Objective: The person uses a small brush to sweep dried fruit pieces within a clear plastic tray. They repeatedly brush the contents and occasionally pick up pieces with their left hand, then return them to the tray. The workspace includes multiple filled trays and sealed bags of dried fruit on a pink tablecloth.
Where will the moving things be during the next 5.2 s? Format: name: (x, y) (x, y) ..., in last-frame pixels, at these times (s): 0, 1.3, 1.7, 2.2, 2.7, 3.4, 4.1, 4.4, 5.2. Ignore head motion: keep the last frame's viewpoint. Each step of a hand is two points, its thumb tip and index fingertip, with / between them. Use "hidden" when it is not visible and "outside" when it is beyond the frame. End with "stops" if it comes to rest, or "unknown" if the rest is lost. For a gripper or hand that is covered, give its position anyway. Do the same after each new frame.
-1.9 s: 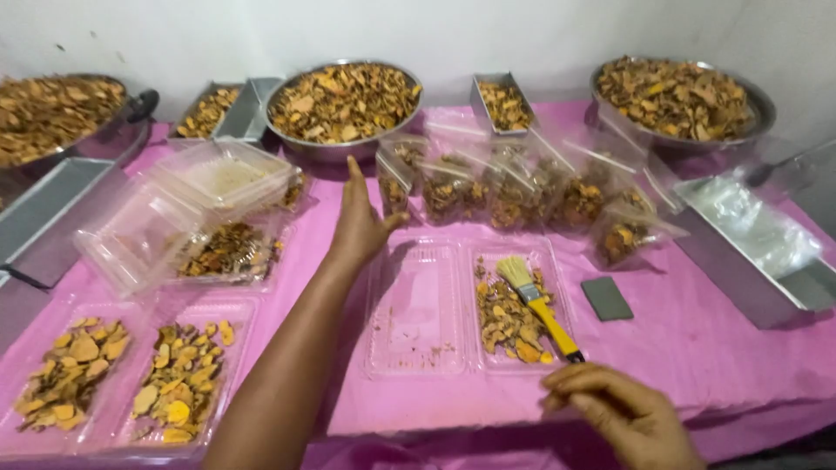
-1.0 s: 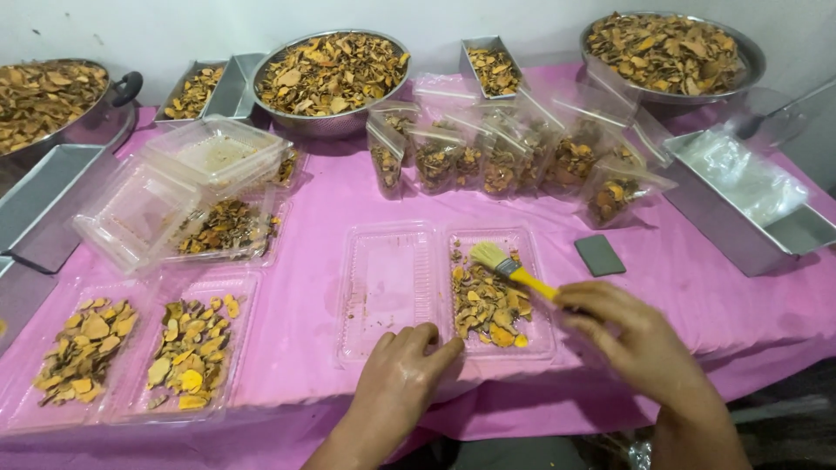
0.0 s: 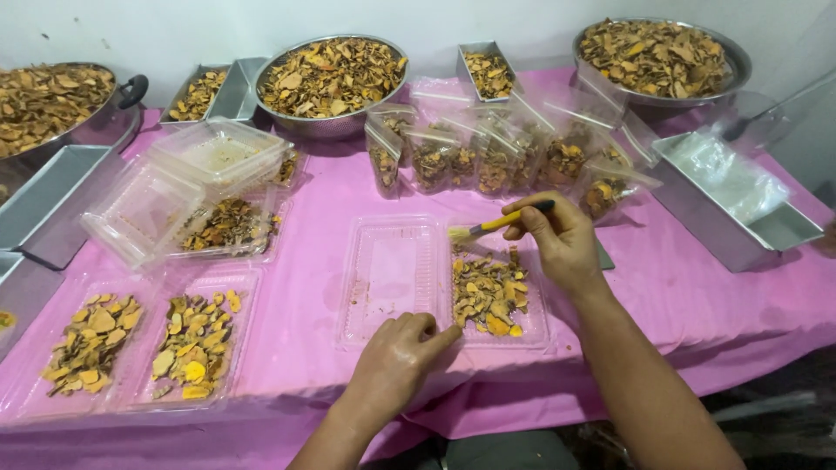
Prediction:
yellow-handled paintbrush: (500, 222) (502, 224) (503, 230) (527, 211) (530, 212) (529, 216) (520, 237) (533, 226) (530, 252)
right hand: (521, 211)/(513, 207) (531, 219)/(522, 213) (547, 207)/(531, 213) (571, 196)/(560, 196) (575, 198)/(561, 198) (573, 204)/(559, 204) (545, 221)/(548, 223) (556, 224)/(548, 220) (548, 238)/(541, 240)

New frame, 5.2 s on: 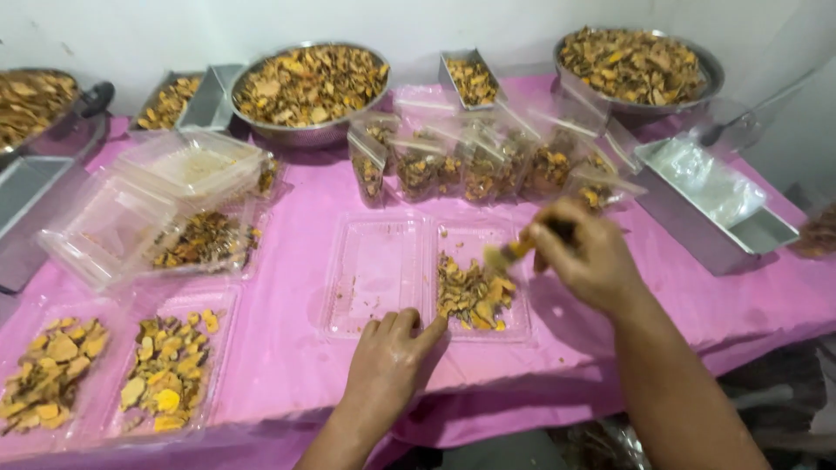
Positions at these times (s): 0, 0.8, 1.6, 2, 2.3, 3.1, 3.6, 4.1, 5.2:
yellow-handled paintbrush: (520, 248) (474, 221) (479, 215) (486, 228) (495, 224) (503, 225) (497, 219) (510, 206) (506, 192)
left hand: (441, 336)/(441, 322) (445, 340)/(443, 326) (431, 357)/(442, 340) (431, 363)/(445, 342) (432, 364)/(444, 341) (445, 359)/(436, 342) (441, 363)/(436, 336) (426, 345)/(445, 316) (423, 251)/(423, 245)
right hand: (537, 234)/(530, 235) (477, 221)/(467, 222) (500, 212)/(479, 184) (503, 212)/(488, 184) (510, 205)/(499, 180) (512, 196)/(502, 185) (509, 191)/(500, 188) (526, 170)/(518, 166) (549, 162)/(537, 164)

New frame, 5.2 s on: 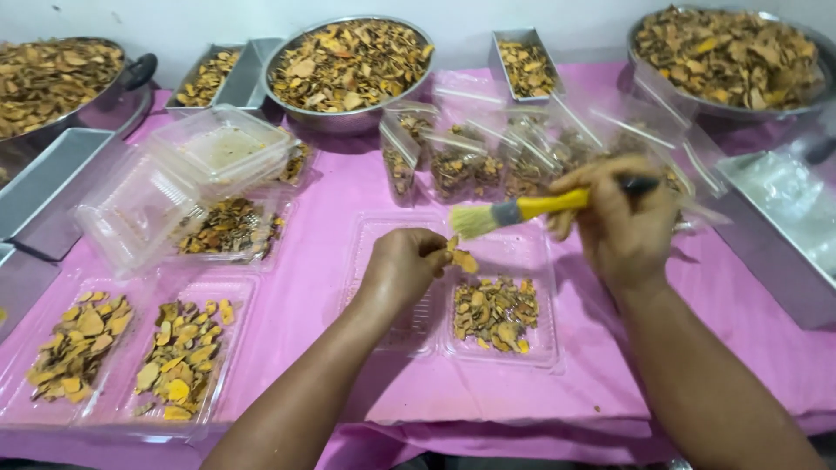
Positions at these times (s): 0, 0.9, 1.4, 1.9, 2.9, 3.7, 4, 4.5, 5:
yellow-handled paintbrush: (546, 205) (534, 206) (553, 207) (565, 192) (498, 273) (513, 246) (502, 267) (514, 255) (536, 267)
tan irregular dried slice: (462, 258) (455, 242) (451, 221) (484, 239) (494, 258) stops
left hand: (449, 255)/(450, 248) (446, 240)/(444, 225) (444, 223)/(439, 210) (476, 228)/(474, 202) (470, 397)/(483, 379) (473, 393)/(481, 383) (471, 394)/(480, 384) (471, 396)/(481, 383) (443, 394)/(468, 352)
right hand: (601, 176)/(586, 176) (583, 166)/(572, 174) (591, 166)/(590, 171) (600, 158)/(597, 167) (506, 270)/(491, 273) (520, 244)/(511, 243) (513, 260)/(497, 260) (525, 246)/(512, 248) (536, 242)/(526, 250)

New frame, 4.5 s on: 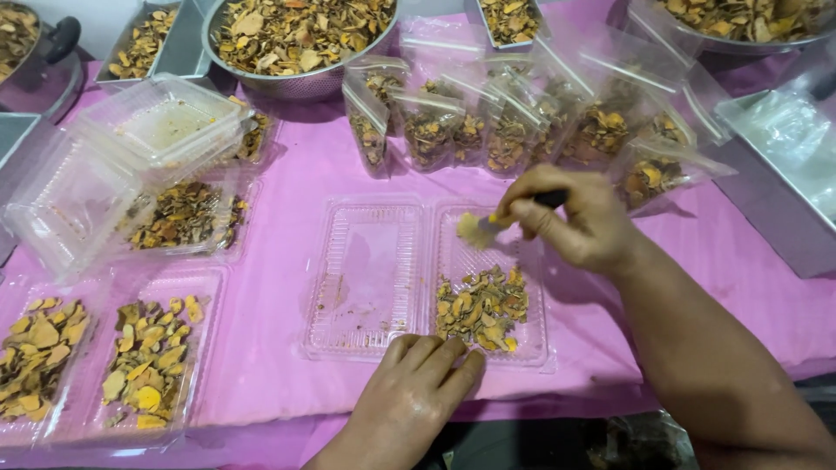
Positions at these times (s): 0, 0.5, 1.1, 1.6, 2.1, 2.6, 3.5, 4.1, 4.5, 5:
yellow-handled paintbrush: (506, 218) (530, 229) (531, 193) (535, 188) (540, 185) (518, 184) (518, 167) (548, 144) (551, 143) (544, 156)
small gray-brown dried piece: hidden hidden hidden hidden hidden (415, 251) (414, 239) (447, 219) (462, 210) (454, 212)
left hand: (468, 370)/(478, 356) (438, 369)/(462, 324) (497, 323)/(496, 327) (496, 340)/(494, 342) (479, 317)/(486, 327) (407, 261)/(402, 225) (403, 244)/(391, 196) (456, 207)/(466, 179) (448, 224)/(461, 200) (497, 311)/(493, 316)
right hand: (517, 206)/(503, 210) (529, 201)/(519, 211) (548, 146)/(540, 152) (553, 141)/(542, 150) (559, 140)/(550, 148) (547, 166)/(546, 167) (568, 115)/(548, 130) (587, 102)/(583, 110) (601, 95)/(592, 105) (578, 116)/(576, 126)

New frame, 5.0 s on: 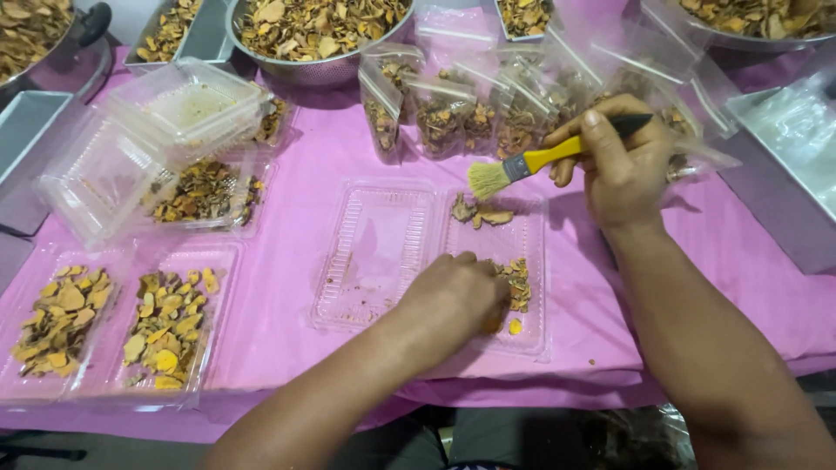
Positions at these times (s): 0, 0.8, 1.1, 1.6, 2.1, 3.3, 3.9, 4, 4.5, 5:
yellow-handled paintbrush: (549, 157) (520, 181) (523, 176) (499, 208) (504, 196) (521, 194) (599, 259) (625, 287) (584, 320) (588, 301)
round orange dried slice: (492, 322) hidden hidden (422, 202) (397, 197) hidden (474, 233) stops
left hand: (495, 310)/(491, 316) (487, 331)/(492, 332) (479, 330)/(491, 322) (419, 210)/(424, 196) (399, 197)/(398, 183) (455, 361)/(465, 342) (470, 313)/(465, 317) (467, 317)/(465, 320) (465, 299)/(478, 286) (469, 291)/(480, 282)
right hand: (585, 117)/(583, 127) (554, 148)/(542, 152) (560, 142)/(551, 143) (538, 195)/(531, 192) (541, 152)/(532, 168) (546, 165)/(531, 171) (643, 258)/(627, 241) (678, 298)/(664, 277) (647, 335)/(628, 319) (652, 295)/(628, 295)

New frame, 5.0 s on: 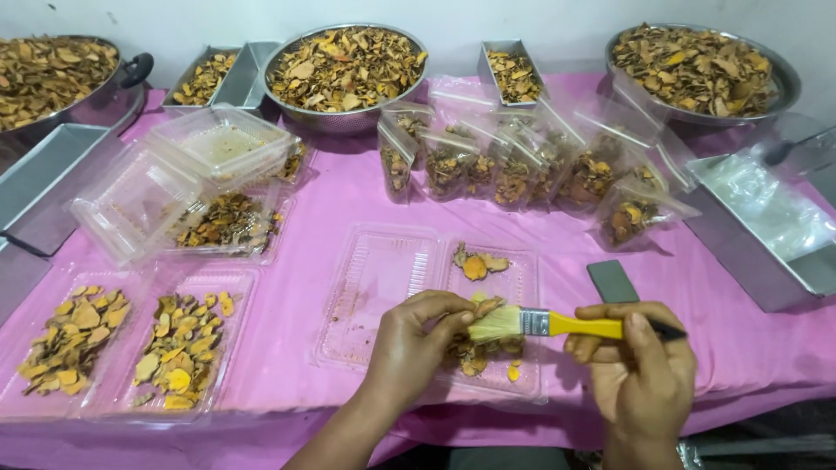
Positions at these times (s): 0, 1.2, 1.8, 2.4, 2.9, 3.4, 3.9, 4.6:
yellow-handled paintbrush: (575, 325) (642, 320) (585, 339) (632, 305) (652, 317) (647, 323) (632, 328) (663, 329)
narrow brown dried piece: (485, 305) (513, 276) stops
small round dried slice: hidden hidden (477, 308) (475, 259) (474, 262) (474, 262) (474, 262) hidden
small tan dried chip: hidden hidden hidden hidden hidden hidden (489, 329) (484, 289)
left hand: (470, 317)/(479, 310) (476, 347)/(478, 351) (476, 316)/(489, 280) (483, 272)/(480, 245) (474, 332)/(478, 326) (461, 350)/(471, 359) (480, 330)/(485, 325) (472, 257)/(469, 261)
right hand: (628, 320)/(608, 319) (704, 327)/(691, 325) (645, 348)/(632, 341) (691, 313)/(683, 310) (713, 320)/(702, 320) (704, 327)/(692, 328) (689, 339)/(675, 340) (730, 337)/(714, 334)

